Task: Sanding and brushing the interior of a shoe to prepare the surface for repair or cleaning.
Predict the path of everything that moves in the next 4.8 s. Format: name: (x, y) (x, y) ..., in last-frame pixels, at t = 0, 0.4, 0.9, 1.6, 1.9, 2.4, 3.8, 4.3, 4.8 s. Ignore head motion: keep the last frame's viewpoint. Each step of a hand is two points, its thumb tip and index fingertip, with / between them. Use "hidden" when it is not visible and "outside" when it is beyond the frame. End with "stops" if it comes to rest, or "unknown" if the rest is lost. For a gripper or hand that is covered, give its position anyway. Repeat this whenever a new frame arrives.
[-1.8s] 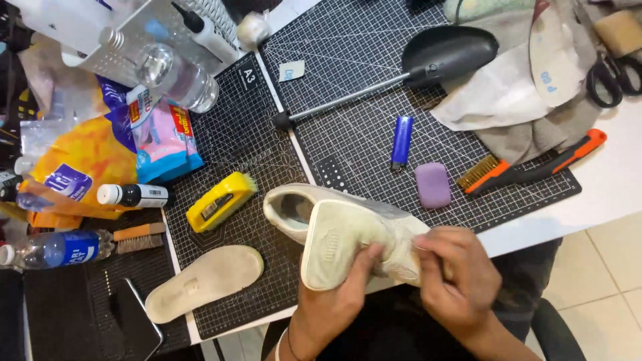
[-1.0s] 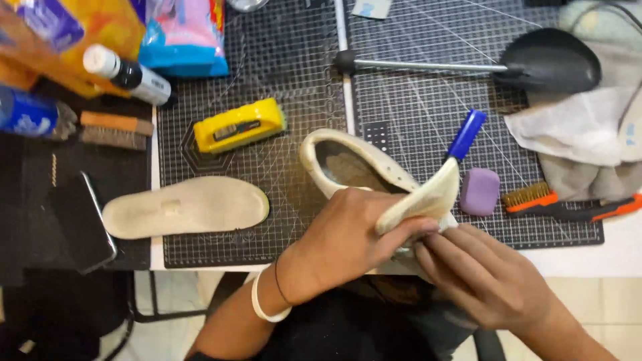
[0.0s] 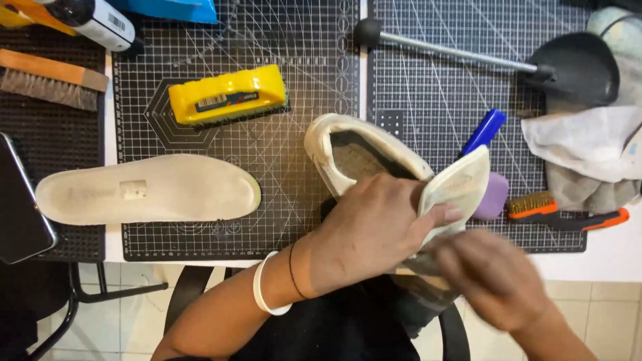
white sneaker: (389, 186) (390, 186) (387, 188) (386, 188) (379, 189) (366, 208) (345, 210) (353, 207) (361, 211)
left hand: (460, 210)/(409, 230) (458, 211)/(412, 225) (457, 207)/(414, 220) (454, 203)/(412, 219) (447, 203)/(406, 223) (449, 218)/(377, 244) (423, 213)/(379, 262) (430, 210)/(396, 252) (440, 209)/(384, 249)
right hand: (439, 267)/(442, 248) (431, 273)/(431, 265) (439, 273)/(435, 271) (445, 252)/(443, 234) (435, 263)/(437, 238) (420, 297)/(404, 272) (398, 271)/(395, 253) (436, 265)/(425, 245) (442, 294)/(419, 261)

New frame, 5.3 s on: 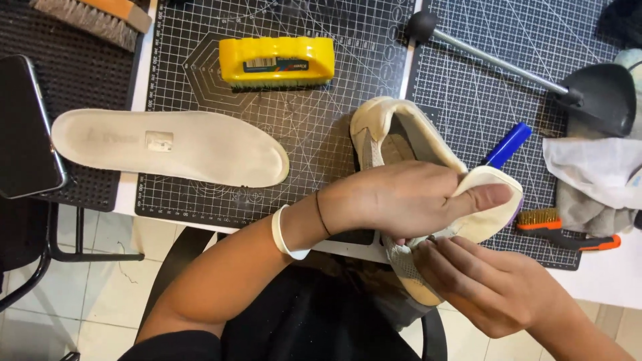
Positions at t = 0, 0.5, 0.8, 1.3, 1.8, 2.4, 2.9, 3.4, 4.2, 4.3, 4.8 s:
white sneaker: (413, 189) (465, 207) (513, 227) (509, 232) (495, 245) (477, 238) (462, 217) (447, 207) (414, 212) (408, 210) (404, 212)
left hand: (508, 196)/(426, 221) (537, 232)/(468, 247) (495, 271)/(480, 254) (531, 229)/(463, 241) (491, 305)/(477, 246) (479, 268)/(481, 259) (481, 269)/(474, 222) (474, 265)/(457, 210) (430, 272)/(410, 225) (425, 273)/(405, 229) (415, 274)/(399, 233)
right hand: (436, 284)/(425, 263) (590, 268)/(579, 260) (537, 304)/(529, 297) (532, 304)/(525, 292) (549, 286)/(538, 270) (478, 313)/(467, 300) (529, 270)/(530, 258) (497, 260)/(503, 236) (506, 304)/(502, 269) (502, 300)/(505, 269) (531, 307)/(528, 276)

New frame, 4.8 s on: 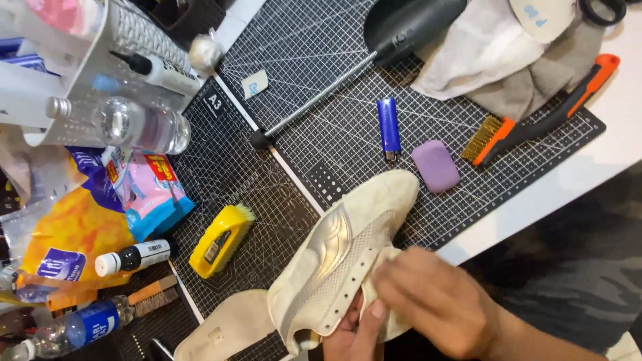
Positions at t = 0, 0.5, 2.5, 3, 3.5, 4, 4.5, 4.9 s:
white sneaker: (341, 259) (340, 262) hidden hidden (352, 260) (330, 266) (314, 268) (329, 261)
orange and black wire brush: (542, 120) (542, 120) (542, 120) (542, 120) (542, 120) (534, 115) (472, 209) (413, 314)
right hand: (393, 304)/(382, 275) (400, 281)/(389, 252) (394, 317)/(380, 292) (412, 314)/(380, 284) (396, 308)/(388, 278) (519, 149)/(498, 107) (446, 233)/(424, 211) (391, 325)/(373, 299)

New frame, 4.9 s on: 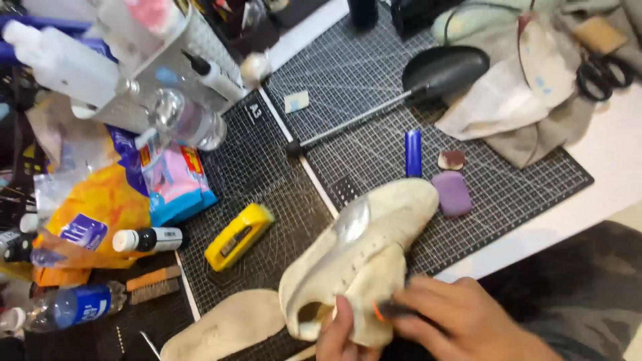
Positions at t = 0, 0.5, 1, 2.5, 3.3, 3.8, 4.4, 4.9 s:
white sneaker: (356, 259) (363, 261) (375, 247) (382, 258) (381, 270) (367, 261) (349, 258) (340, 256)
orange and black wire brush: (426, 321) (413, 347) (492, 252) (437, 284) (513, 261) (507, 257) (473, 252) (478, 270)
left hand: (340, 297)/(369, 267) (344, 309)/(356, 288) (373, 270)/(369, 236) (335, 273)/(372, 262) (400, 268)/(402, 245) (396, 268)/(384, 275) (388, 261)/(367, 256) (378, 258)/(362, 248)
right hand: (421, 311)/(403, 289) (424, 329)/(408, 320) (484, 249)/(483, 260) (431, 316)/(432, 331) (467, 310)/(482, 272) (466, 303)/(471, 263) (416, 298)/(418, 264) (436, 282)/(430, 280)

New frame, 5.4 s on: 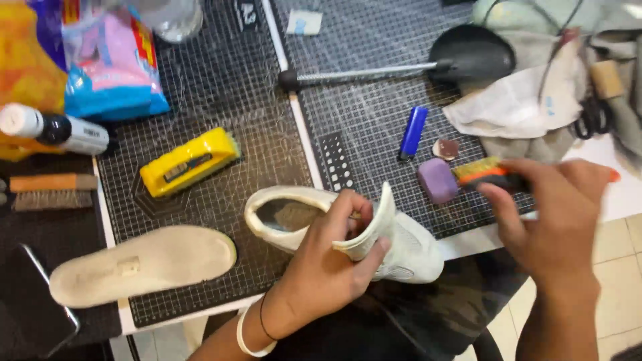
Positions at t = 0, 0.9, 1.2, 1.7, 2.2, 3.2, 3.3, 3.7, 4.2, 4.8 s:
white sneaker: (346, 231) (340, 240) (341, 246) (337, 241) (318, 240) (312, 230) stops
orange and black wire brush: (527, 178) (507, 186) stops
small sandpaper scrap: (445, 149) (451, 168) (444, 194) (402, 237) hidden hidden hidden hidden hidden hidden
left hand: (387, 240)/(369, 227) (387, 248)/(374, 227) (389, 252)/(377, 230) (380, 250)/(373, 216) (368, 249)/(369, 215) (363, 242)/(363, 209) stops
right hand: (483, 188)/(505, 166) (455, 201)/(453, 166) (448, 212)/(449, 198) (430, 250)/(404, 251) (392, 265)/(383, 256) (393, 269)/(381, 252) (396, 268)/(383, 252) (408, 269)/(388, 252) (400, 264)/(387, 250) (401, 260)/(394, 245)

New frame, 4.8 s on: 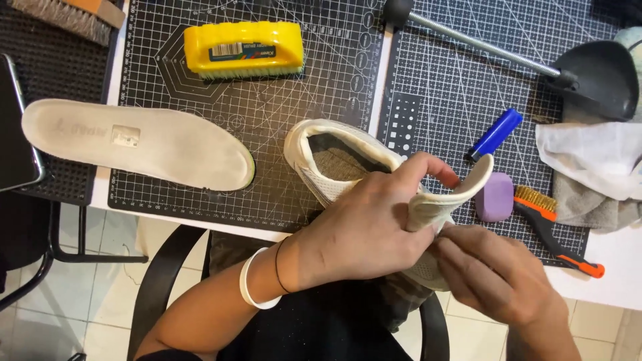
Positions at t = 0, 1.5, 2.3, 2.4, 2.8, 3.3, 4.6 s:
white sneaker: (373, 186) (395, 222) (416, 236) (399, 224) (365, 194) (381, 214) (417, 217)
small sandpaper scrap: hidden (480, 303) hidden hidden hidden hidden (610, 177)
purple sponge block: (495, 197) (495, 197) (495, 197) (495, 197) (495, 197) (495, 197) (458, 238)
left hand: (439, 222)/(448, 189) (456, 250)/(463, 202) (481, 274)/(467, 229) (465, 255)/(453, 226) (424, 216)/(453, 155) (431, 233)/(440, 207) (398, 221)/(428, 202)
right hand: (444, 261)/(444, 243) (452, 265)/(458, 268) (458, 303)/(462, 307) (450, 292)/(449, 299) (419, 253)/(416, 254) (531, 218)/(515, 217) (486, 276)/(513, 250)

